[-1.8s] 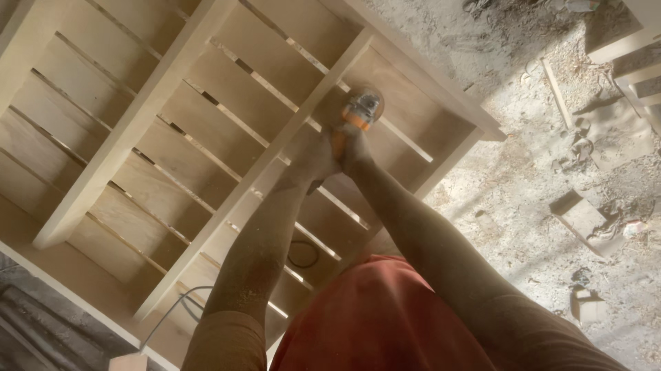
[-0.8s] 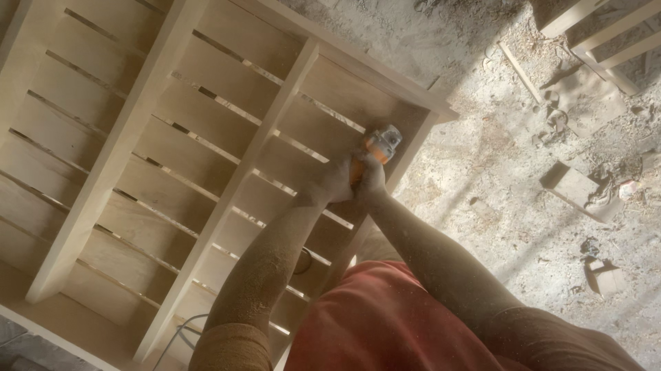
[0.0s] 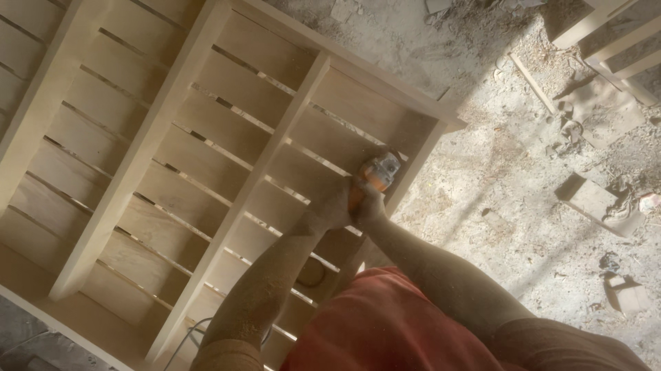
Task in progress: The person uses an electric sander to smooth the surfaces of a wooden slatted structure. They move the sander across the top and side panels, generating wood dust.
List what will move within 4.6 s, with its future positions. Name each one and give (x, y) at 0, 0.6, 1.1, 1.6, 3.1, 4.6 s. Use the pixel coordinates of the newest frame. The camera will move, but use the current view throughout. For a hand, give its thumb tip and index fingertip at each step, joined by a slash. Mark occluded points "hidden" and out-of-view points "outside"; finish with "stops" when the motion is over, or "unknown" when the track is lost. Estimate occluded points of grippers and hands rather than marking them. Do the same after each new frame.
orange and gray electric disc sander: (374, 181) (340, 133) (363, 152) (345, 145) (321, 151) (369, 181)
left hand: (362, 207)/(358, 185) (337, 167)/(323, 140) (361, 183)/(352, 156) (345, 175)/(336, 149) (328, 188)/(316, 162) (346, 217)/(342, 189)
right hand: (357, 185)/(353, 178) (328, 143)/(326, 138) (347, 160)/(347, 149) (335, 153)/(334, 143) (310, 163)/(312, 158) (351, 181)/(350, 177)

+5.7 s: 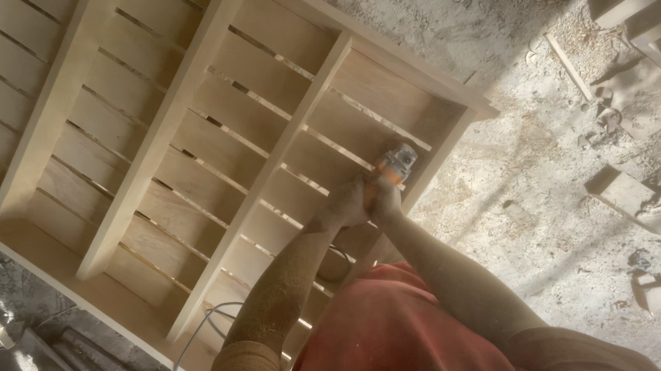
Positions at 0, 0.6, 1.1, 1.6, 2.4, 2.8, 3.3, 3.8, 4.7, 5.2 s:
orange and gray electric disc sander: (390, 174) (385, 164) (377, 164) (395, 166) (344, 128) (386, 128) (342, 91) (391, 119) (367, 84) (412, 120)
left hand: (372, 204)/(365, 173) (378, 200)/(367, 168) (369, 200)/(364, 176) (367, 204)/(367, 171) (348, 175)/(334, 141) (376, 171)/(364, 132) (340, 136)/(321, 102) (379, 164)/(369, 128) (373, 135)/(356, 102) (400, 169)/(389, 131)
right hand: (370, 175)/(369, 167) (368, 175)/(366, 167) (360, 172)/(360, 164) (371, 171)/(366, 163) (331, 139)/(328, 136) (369, 139)/(369, 127) (327, 100)/(322, 96) (374, 125)/(369, 117) (353, 98)/(350, 95) (396, 125)/(396, 115)

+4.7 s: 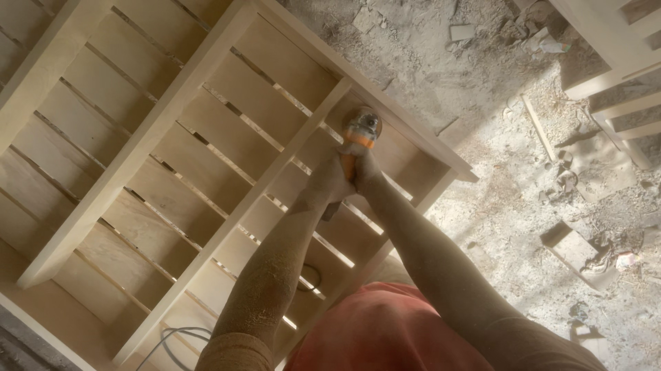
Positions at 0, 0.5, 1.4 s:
orange and gray electric disc sander: (358, 139) (396, 179) (389, 179)
left hand: (358, 188)/(345, 153) (379, 223)/(373, 185) (369, 218)/(366, 185)
right hand: (343, 151)/(341, 144) (381, 183)/(381, 171) (370, 183)/(370, 173)

